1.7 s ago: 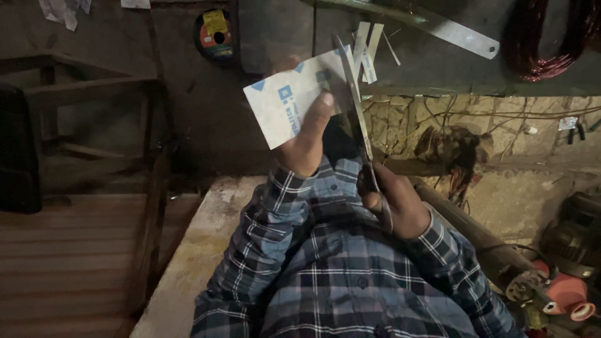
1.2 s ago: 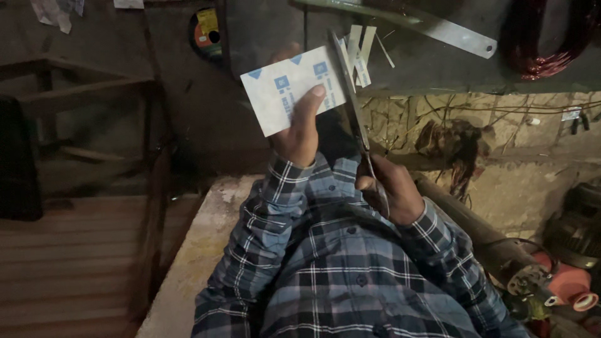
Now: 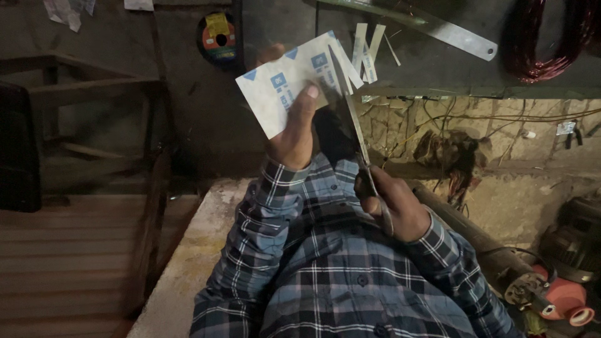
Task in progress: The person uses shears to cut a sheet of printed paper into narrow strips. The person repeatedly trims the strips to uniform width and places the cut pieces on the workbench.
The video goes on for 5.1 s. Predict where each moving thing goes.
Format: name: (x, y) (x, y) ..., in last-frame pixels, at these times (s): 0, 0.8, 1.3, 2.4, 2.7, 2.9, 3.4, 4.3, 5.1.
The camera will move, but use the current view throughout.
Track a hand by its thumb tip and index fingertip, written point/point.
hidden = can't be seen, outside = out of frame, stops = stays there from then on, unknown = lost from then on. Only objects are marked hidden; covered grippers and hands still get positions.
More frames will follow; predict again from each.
white paper sheet with blue print: (289, 84) (292, 86) (294, 88) (285, 78) (296, 81) (298, 81) (299, 80) (306, 81) (306, 83)
left hand: (312, 96)/(303, 78) (314, 98)/(307, 81) (316, 97)/(307, 80) (301, 94)/(282, 76) (314, 98)/(303, 81) (316, 99)/(304, 84) (318, 101)/(302, 84) (323, 106)/(296, 84) (323, 100)/(304, 75)
right hand: (366, 206)/(359, 187) (363, 207)/(361, 187) (359, 200)/(362, 184) (377, 202)/(366, 189) (362, 203)/(361, 187) (366, 204)/(362, 188) (366, 206)/(363, 187) (376, 209)/(359, 189) (366, 205)/(363, 185)

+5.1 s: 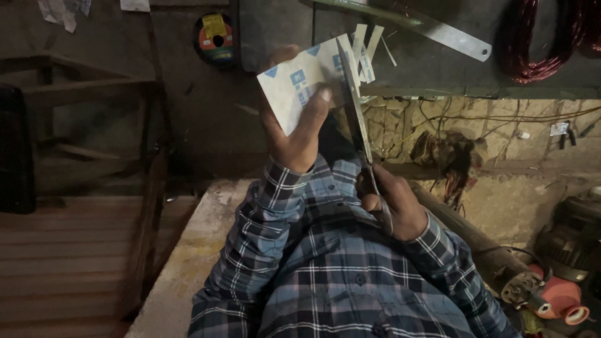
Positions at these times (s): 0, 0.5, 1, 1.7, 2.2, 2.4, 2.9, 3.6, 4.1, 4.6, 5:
large metal shears: (362, 135) (364, 129) (362, 121) (359, 139) (359, 139) (359, 139) (359, 137) (360, 127) (363, 138) (356, 142) (357, 140)
white paper sheet with blue print: (306, 83) (313, 91) (309, 82) (298, 78) (302, 78) (302, 79) (302, 79) (315, 84) (290, 73) (301, 75) (303, 73)
left hand: (323, 99)/(304, 74) (331, 101)/(307, 65) (320, 97)/(313, 76) (313, 93)/(279, 53) (316, 91)/(286, 56) (316, 94)/(287, 57) (316, 92)/(289, 58) (327, 93)/(305, 60) (298, 86)/(266, 55) (310, 89)/(280, 54) (313, 88)/(285, 54)
right hand: (366, 204)/(362, 185) (369, 195)/(362, 181) (364, 177)/(362, 173) (362, 200)/(357, 185) (369, 208)/(361, 189) (364, 209)/(362, 189) (356, 200)/(364, 189) (361, 183)/(362, 180) (374, 201)/(359, 183) (360, 206)/(358, 189) (364, 208)/(360, 190)

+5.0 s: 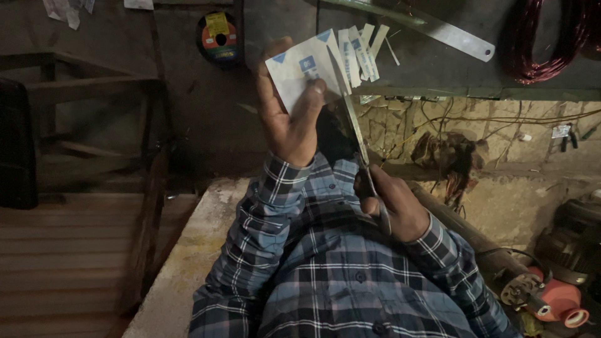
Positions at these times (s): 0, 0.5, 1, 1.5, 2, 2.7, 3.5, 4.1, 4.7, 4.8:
large metal shears: (359, 139) (360, 139) (359, 139) (365, 130) (363, 123) (368, 146) stops
white paper sheet with blue print: (306, 71) (309, 72) (309, 72) (325, 83) (322, 72) (307, 64) (318, 70) (320, 70) (326, 72) (327, 74)
left hand: (316, 86)/(289, 51) (318, 86)/(293, 51) (319, 86)/(292, 52) (335, 92)/(314, 59) (333, 83)/(313, 51) (317, 86)/(299, 58) (333, 98)/(312, 55) (336, 98)/(315, 58) (339, 102)/(320, 60) (341, 104)/(322, 63)
right hand: (365, 206)/(361, 189) (362, 205)/(362, 186) (355, 202)/(364, 187) (363, 192)/(364, 174) (364, 178)/(364, 176) (377, 208)/(366, 188) (375, 209)/(363, 188) (359, 200)/(367, 188) (380, 206)/(359, 185) (379, 204)/(360, 185)

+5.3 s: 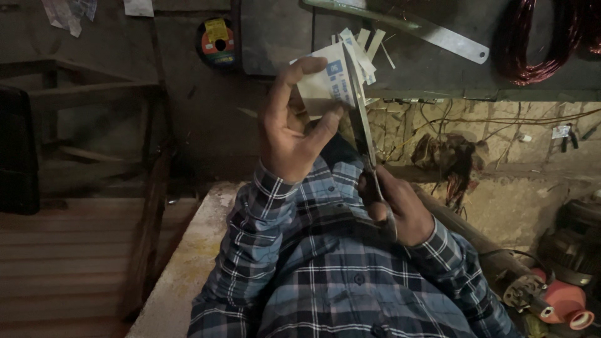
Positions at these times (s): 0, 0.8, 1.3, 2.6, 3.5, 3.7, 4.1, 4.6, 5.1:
large metal shears: (367, 143) (367, 145) (367, 144) (370, 125) (364, 143) (362, 143) (362, 141) (364, 140) (366, 129)
white paper sheet with blue print: (326, 79) (322, 77) (319, 73) (336, 82) (320, 66) (321, 68) (323, 68) (325, 69) (337, 85)
left hand: (337, 109)/(318, 67) (334, 107)/(316, 63) (333, 102)/(310, 61) (350, 99)/(340, 60) (324, 95)/(306, 53) (326, 97)/(309, 56) (328, 95)/(307, 54) (332, 95)/(311, 57) (344, 102)/(325, 60)
right hand: (378, 211)/(360, 186) (382, 212)/(361, 190) (375, 212)/(366, 192) (372, 183)/(367, 175) (377, 208)/(360, 187) (371, 209)/(357, 187) (373, 211)/(359, 186) (362, 203)/(365, 186) (368, 193)/(366, 176)

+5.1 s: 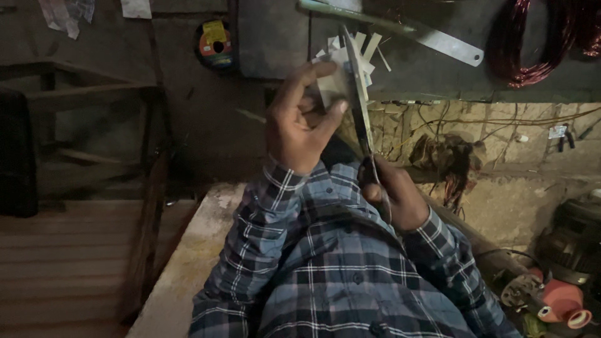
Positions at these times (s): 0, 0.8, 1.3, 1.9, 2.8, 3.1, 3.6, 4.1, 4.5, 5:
large metal shears: (364, 130) (378, 127) (357, 142) (356, 141) (361, 132) (361, 126) (366, 134) (355, 141) stops
white paper sheet with blue print: (335, 86) (324, 68) (317, 64) (322, 67) (336, 82) (336, 80) (322, 62) (319, 53) stops
left hand: (342, 104)/(323, 62) (325, 90)/(312, 53) (322, 92)/(301, 52) (326, 95)/(307, 54) (340, 103)/(324, 68) (342, 96)/(327, 59) (322, 83)/(306, 48) (324, 86)/(307, 46) (324, 88)/(307, 46) (321, 91)/(308, 48)
right hand: (366, 193)/(364, 177) (387, 191)/(366, 174) (364, 203)/(356, 184) (363, 204)/(360, 187) (364, 193)/(364, 178) (361, 181)/(362, 178) (374, 197)/(363, 183) (365, 207)/(358, 185) (362, 206)/(359, 184) (357, 203)/(361, 187)

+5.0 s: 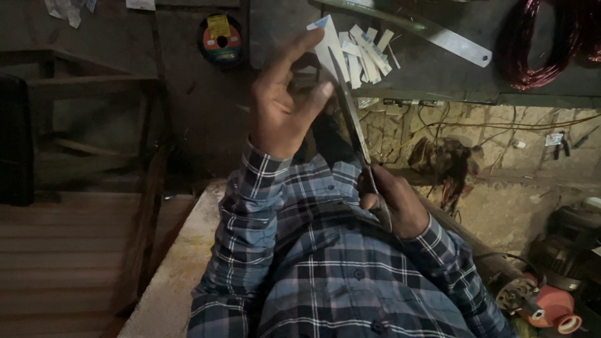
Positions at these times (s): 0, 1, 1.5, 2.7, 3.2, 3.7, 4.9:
large metal shears: (359, 138) (360, 137) (363, 134) (362, 125) (398, 131) (429, 137) (422, 131)
white paper sheet with blue print: (328, 49) (331, 51) (344, 65) (348, 81) (334, 82) (320, 78) (270, 79)
left hand: (328, 86)/(317, 40) (331, 89)/(317, 44) (343, 99)/(328, 45) (348, 104)/(337, 57) (337, 107)/(325, 60) (330, 96)/(317, 59) (286, 72)/(277, 64)
right hand: (359, 201)/(362, 185) (358, 200)/(365, 184) (366, 199)/(362, 183) (366, 184)/(359, 175) (404, 197)/(385, 190) (425, 204)/(406, 194) (431, 196)/(414, 182)

